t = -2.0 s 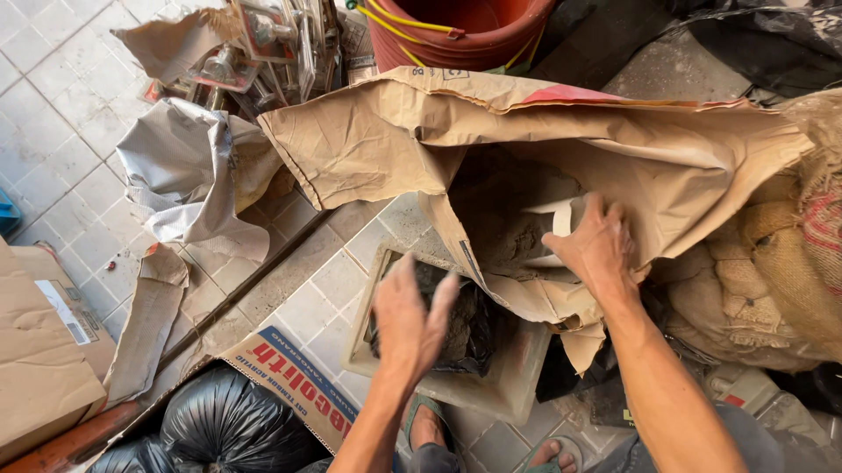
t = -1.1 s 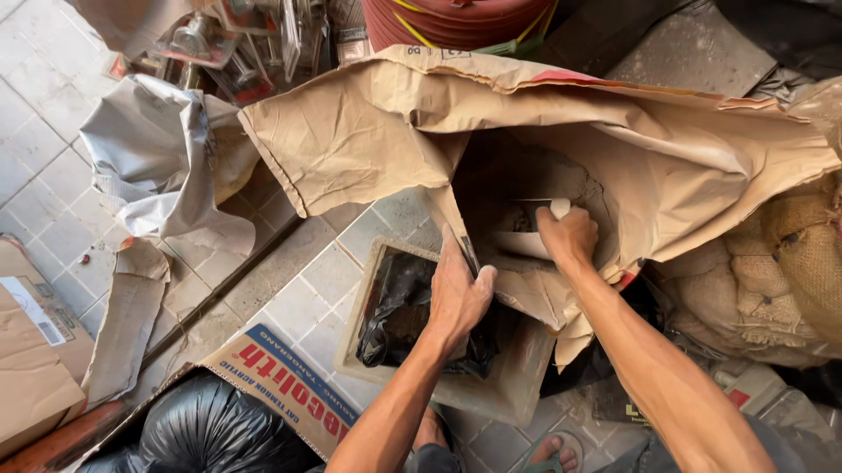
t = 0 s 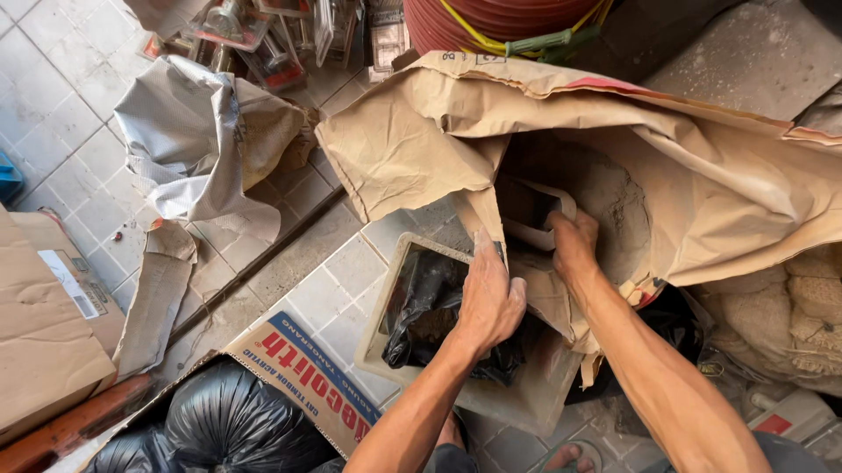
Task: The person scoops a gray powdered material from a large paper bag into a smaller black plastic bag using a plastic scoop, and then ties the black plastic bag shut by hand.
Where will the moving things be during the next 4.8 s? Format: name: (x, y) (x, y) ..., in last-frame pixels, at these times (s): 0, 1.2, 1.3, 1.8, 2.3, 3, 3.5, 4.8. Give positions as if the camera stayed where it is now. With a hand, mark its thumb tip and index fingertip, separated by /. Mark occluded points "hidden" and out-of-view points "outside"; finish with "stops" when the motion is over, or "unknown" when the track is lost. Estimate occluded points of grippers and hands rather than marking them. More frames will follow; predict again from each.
white plastic scoop: (537, 214) (544, 340) (523, 359) (451, 311) (516, 322) (590, 231) stops
small black plastic bag of powder: (434, 311) (454, 336) (442, 337) (442, 330) (449, 330) (466, 332) (470, 321) outside
left hand: (516, 288)/(484, 226) (412, 321)/(421, 330) (410, 322)/(429, 327) (397, 321)/(429, 327) (373, 307)/(413, 310) (417, 326)/(437, 337) (457, 330)/(455, 344) outside
right hand: (550, 219)/(550, 217) (605, 405)/(597, 367) (583, 420)/(573, 394) (452, 358)/(481, 321) (514, 396)/(569, 357) (499, 378)/(549, 343) (522, 359)/(522, 382) outside

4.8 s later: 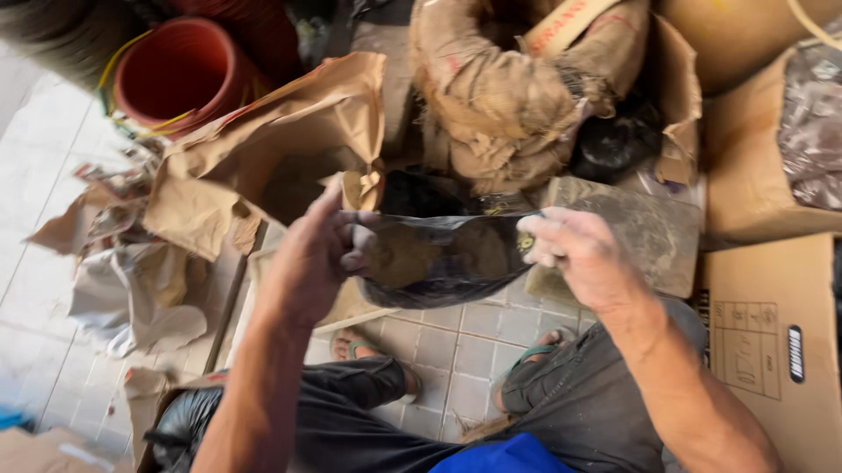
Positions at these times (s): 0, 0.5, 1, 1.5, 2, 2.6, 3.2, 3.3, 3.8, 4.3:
white plastic scoop: (353, 191) (353, 191) (353, 191) (353, 191) (353, 191) (327, 189) (338, 174) (335, 173) (321, 181) (326, 196)
small black plastic bag of powder: (441, 258) (642, 231) (635, 238) (633, 235) (609, 239) stops
left hand: (334, 179)/(375, 215) (636, 149)/(622, 185) (640, 181)/(625, 193) (640, 200)/(617, 206) (580, 193)/(552, 214) (203, 197)/(216, 205) (268, 217)/(251, 241) (276, 218)/(258, 242) (286, 238)/(278, 238) (287, 246)/(274, 245)
right hand: (528, 224)/(529, 236) (763, 201)/(759, 211) (731, 212)/(733, 211) (715, 216)/(729, 219) (698, 206)/(721, 212) (312, 202)/(317, 200) (331, 181)/(345, 165) (322, 180)/(337, 158) (308, 194)/(317, 177) (313, 199)/(321, 182)

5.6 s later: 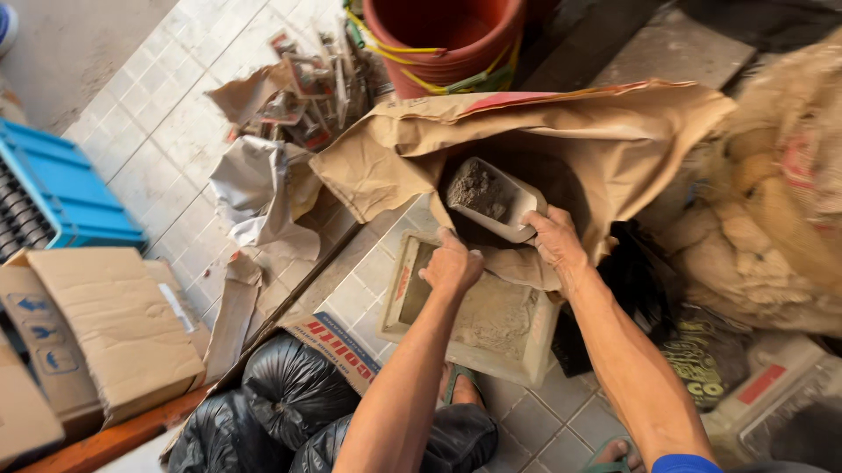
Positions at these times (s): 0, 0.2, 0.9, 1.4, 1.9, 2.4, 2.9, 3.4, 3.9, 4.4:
white plastic scoop: (496, 200) (535, 214) outside outside outside outside outside outside (532, 217) (492, 201)
small black plastic bag of powder: (805, 434) (805, 434) (805, 434) outside (833, 464) outside outside (839, 455) stops
left hand: (475, 254)/(443, 234) (485, 252)/(450, 231) outside outside outside outside outside (828, 426)/(788, 419) (497, 314)/(486, 311) (480, 329)/(474, 292)
right hand: (517, 217)/(519, 213) (555, 235)/(556, 228) outside outside outside outside outside outside (526, 219)/(551, 208) (488, 214)/(508, 199)

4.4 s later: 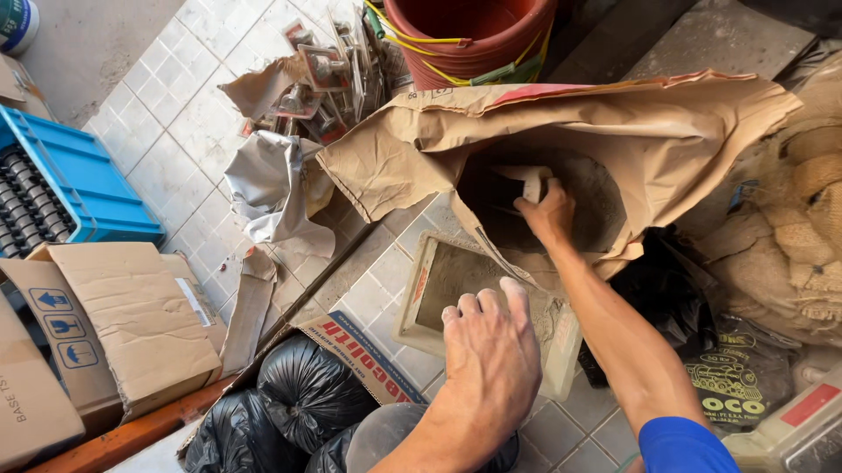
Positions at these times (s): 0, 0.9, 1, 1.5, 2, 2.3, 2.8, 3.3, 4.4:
white plastic scoop: (524, 187) (514, 195) (512, 194) (579, 178) (574, 206) (564, 207) (554, 189) outside outside
left hand: (511, 323)/(505, 283) (537, 332)/(529, 285) (537, 330)/(529, 286) (545, 327)/(539, 284) (514, 293)/(502, 257) (497, 274)/(489, 260) (497, 259)/(483, 241) (608, 274)/(587, 261) outside
right hand: (518, 200)/(540, 185) (509, 198)/(534, 199) (501, 203)/(527, 194) (557, 206)/(595, 166) (566, 206)/(600, 197) (559, 203)/(588, 206) (578, 209)/(589, 200) outside outside

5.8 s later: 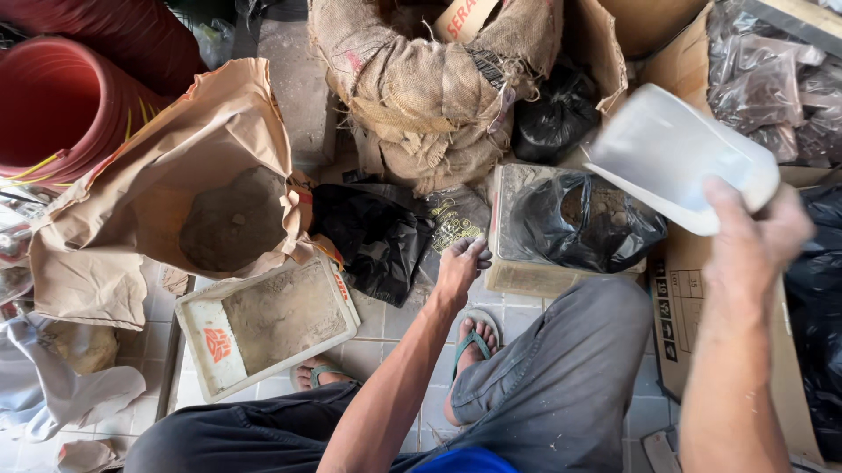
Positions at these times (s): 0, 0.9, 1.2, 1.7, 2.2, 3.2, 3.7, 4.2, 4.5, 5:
white plastic scoop: (682, 160) (657, 211) (655, 186) (297, 205) (249, 200) stops
small black plastic bag of powder: (581, 221) (581, 221) (581, 221) (581, 221) (581, 221) (608, 212) (628, 198) (609, 202) (589, 204) (586, 205)
left hand: (484, 238)/(483, 249) (518, 240)/(516, 253) (487, 251)/(489, 257) (415, 277)/(422, 281) (442, 246)/(446, 248) (584, 160)/(573, 176) (690, 142)/(644, 168) (633, 177)/(604, 202) (585, 203)/(580, 199) (579, 194)/(573, 187)
right hand: (711, 178)/(742, 165) (697, 221)/(703, 219) (710, 205)/(711, 191) (285, 204)/(318, 190) (464, 202)/(475, 184) (675, 192)/(676, 198) (605, 194)/(597, 204) (621, 174)/(612, 183) (608, 176)/(599, 182) (610, 191)/(612, 180)

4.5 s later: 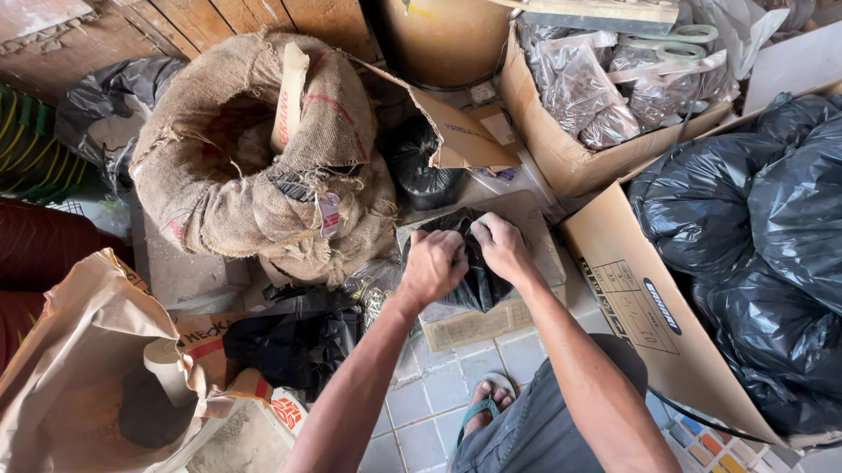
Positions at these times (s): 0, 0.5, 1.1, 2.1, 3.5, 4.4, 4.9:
left hand: (463, 261)/(455, 260) (462, 248)/(454, 243) (462, 236)/(461, 235) (441, 201)/(430, 213) (464, 244)/(464, 196) (443, 251)/(440, 268) (465, 231)/(457, 247)
right hand: (478, 224)/(476, 229) (479, 242)/(477, 231) (463, 251)/(461, 239) (493, 299)/(503, 304) (473, 233)/(477, 221) (501, 245)/(503, 237) (470, 239)/(463, 231)

